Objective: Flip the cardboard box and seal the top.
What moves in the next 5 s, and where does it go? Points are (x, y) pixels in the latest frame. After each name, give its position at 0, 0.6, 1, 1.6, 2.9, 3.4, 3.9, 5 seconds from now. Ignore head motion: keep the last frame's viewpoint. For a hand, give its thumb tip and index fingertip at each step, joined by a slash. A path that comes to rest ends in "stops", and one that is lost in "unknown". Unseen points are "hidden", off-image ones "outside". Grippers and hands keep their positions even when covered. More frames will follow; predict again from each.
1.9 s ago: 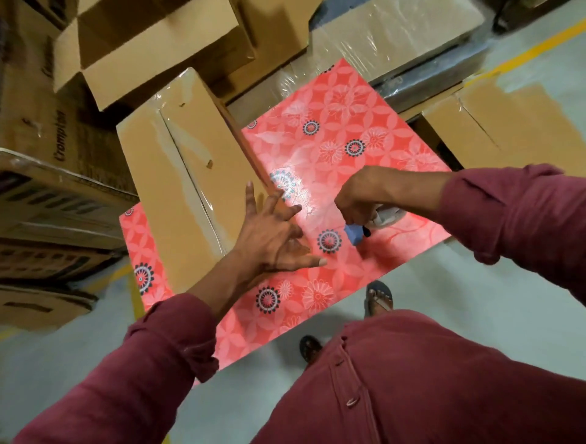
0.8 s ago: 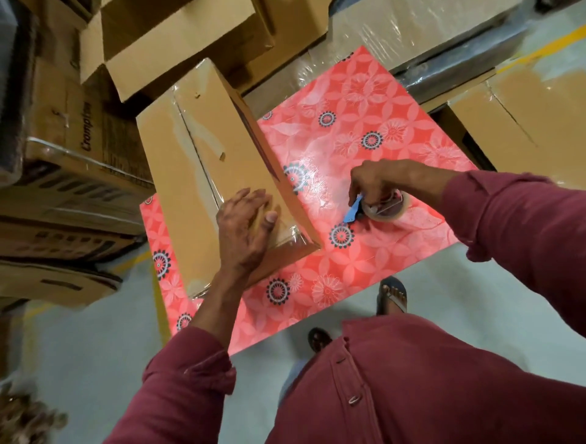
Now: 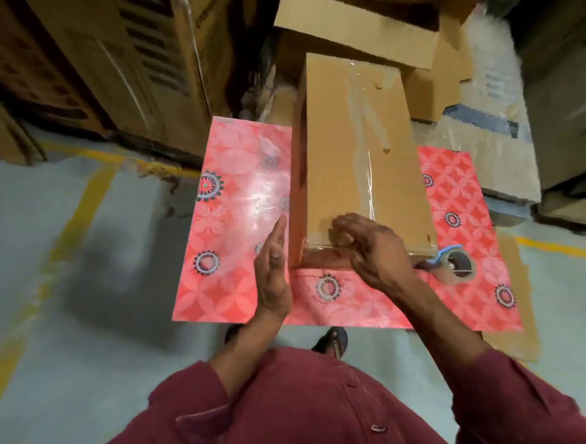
taped plain cardboard box: (362, 160) (340, 160) (368, 162) (422, 173) (410, 189) (402, 187) (385, 184) (379, 178)
left hand: (280, 236)/(284, 220) (292, 264)/(286, 231) (295, 255)/(285, 231) (476, 242)/(459, 231) (450, 248)/(451, 228) (410, 216)/(417, 206) (312, 255)/(339, 222) (317, 247)/(331, 222)
right hand: (357, 249)/(334, 223) (354, 262)/(327, 233) (361, 264)/(332, 232) (448, 292)/(443, 250) (384, 286)/(431, 269) (326, 288)/(338, 275) (287, 268)/(318, 265) (281, 308)/(305, 280)

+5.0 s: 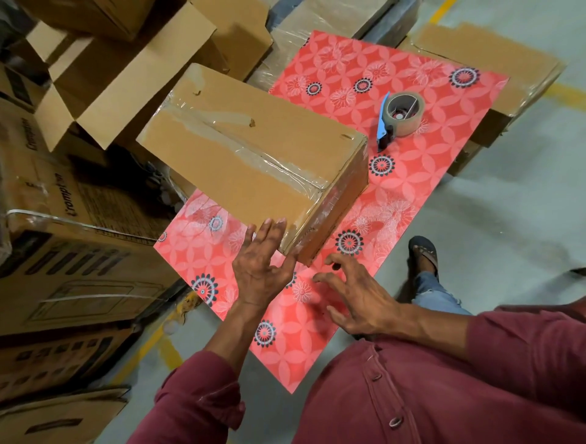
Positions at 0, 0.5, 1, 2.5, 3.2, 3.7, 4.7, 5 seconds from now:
taped plain cardboard box: (256, 160) (260, 159) (264, 158) (259, 152) (262, 146) (263, 148) (238, 155) (247, 160)

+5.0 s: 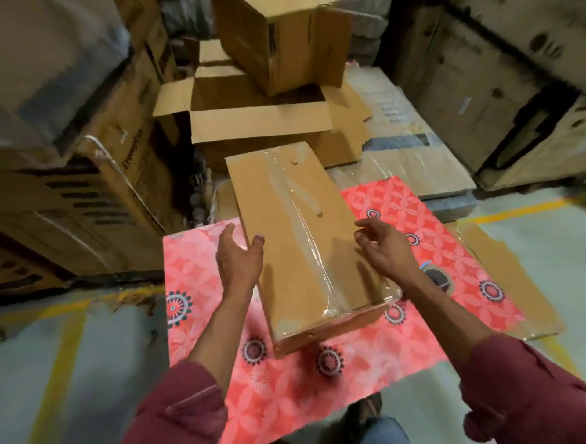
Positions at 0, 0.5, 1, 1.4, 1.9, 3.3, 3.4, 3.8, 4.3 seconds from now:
taped plain cardboard box: (307, 243) (310, 239) (370, 185) (559, 191) outside (561, 260) (571, 256) (563, 259) (563, 259)
left hand: (259, 234)/(233, 225) (290, 216)/(267, 226) (371, 164)/(330, 177) (583, 167)/(501, 177) outside (557, 273)/(531, 271) (564, 275)/(545, 274) outside (542, 264)/(550, 259)
right hand: (360, 238)/(356, 228) (340, 215)/(340, 216) (430, 174)/(420, 164) outside outside outside/(581, 271) outside outside (556, 248)/(549, 244)

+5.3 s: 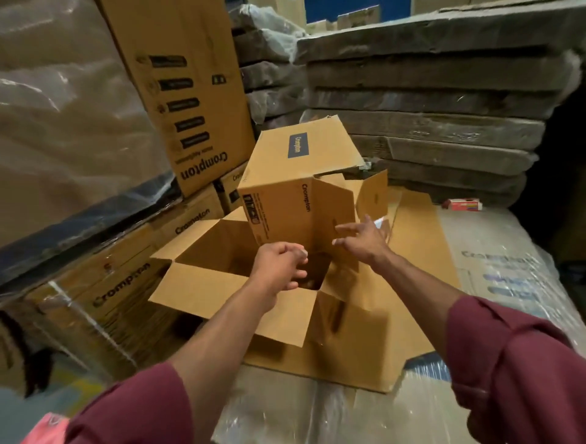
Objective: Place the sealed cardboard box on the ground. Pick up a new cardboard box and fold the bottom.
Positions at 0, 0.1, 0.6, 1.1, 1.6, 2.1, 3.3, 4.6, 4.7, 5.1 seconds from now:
Crompton cardboard box with dark label: (300, 188) (300, 187) (244, 211) (149, 292) (56, 437) outside outside outside outside outside
left hand: (300, 247)/(304, 246) (297, 248)/(301, 247) (289, 288)/(256, 249) outside unknown
right hand: (330, 242)/(334, 229) (326, 244)/(334, 228) (262, 251)/(251, 218) outside unknown

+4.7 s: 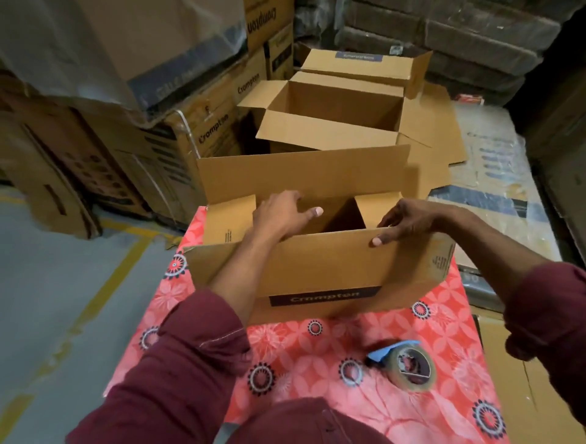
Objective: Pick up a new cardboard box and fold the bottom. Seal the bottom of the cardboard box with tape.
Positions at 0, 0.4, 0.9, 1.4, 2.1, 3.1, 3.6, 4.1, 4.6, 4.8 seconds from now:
blue tape dispenser with roll: (406, 365) (406, 365) (406, 365) (406, 365) (406, 365) (406, 365) (406, 365) (396, 360) (353, 367) (304, 335)
Crompton cardboard box with dark label: (316, 243) (305, 240) (284, 242) (280, 261) (292, 259) (304, 265) (316, 272) (332, 272) (320, 271) (304, 270)
left hand: (321, 207)/(300, 195) (299, 243)/(289, 226) (263, 261)/(255, 239) (240, 282)/(239, 266) (226, 280)/(196, 260) (307, 281)/(277, 247) (342, 289)/(313, 251) (343, 289)/(315, 250) (315, 285)/(297, 247) (240, 286)/(228, 249)
right hand: (372, 243)/(378, 237) (350, 243)/(362, 233) (281, 186)/(280, 138) (256, 237)/(265, 220) (257, 267)/(268, 232) (328, 279)/(325, 257) (389, 315)/(381, 311) (413, 360)/(407, 344) (359, 353)/(355, 336) (306, 327)/(296, 285)

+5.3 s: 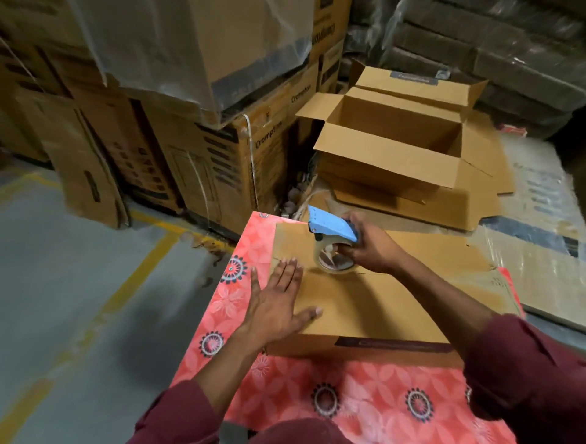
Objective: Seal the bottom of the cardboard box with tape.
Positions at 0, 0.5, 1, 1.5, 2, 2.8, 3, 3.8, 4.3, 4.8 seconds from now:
blue tape dispenser with roll: (333, 240) (330, 251) (319, 252) (302, 254) (318, 259) (314, 264) (312, 263) (310, 267) (343, 269) (305, 271)
Crompton cardboard box with dark label: (385, 293) (377, 290) (377, 290) (377, 290) (377, 290) (368, 289) (365, 289) (364, 286) (378, 284) (354, 294)
left hand: (319, 305)/(299, 261) (275, 255)/(278, 252) (297, 256)/(305, 259) (265, 256)/(267, 260) (250, 277)/(255, 274) (267, 268)/(269, 274) (269, 276)/(265, 290) (313, 302)/(291, 254) (339, 311)/(312, 260) (300, 322)/(287, 267)
right hand: (334, 249)/(337, 223) (336, 263)/(333, 233) (328, 264)/(323, 233) (303, 269)/(287, 231) (319, 267)/(303, 242) (312, 283)/(300, 247) (312, 282)/(299, 247) (316, 272)/(311, 264) (346, 277)/(341, 268) (310, 287)/(310, 272)

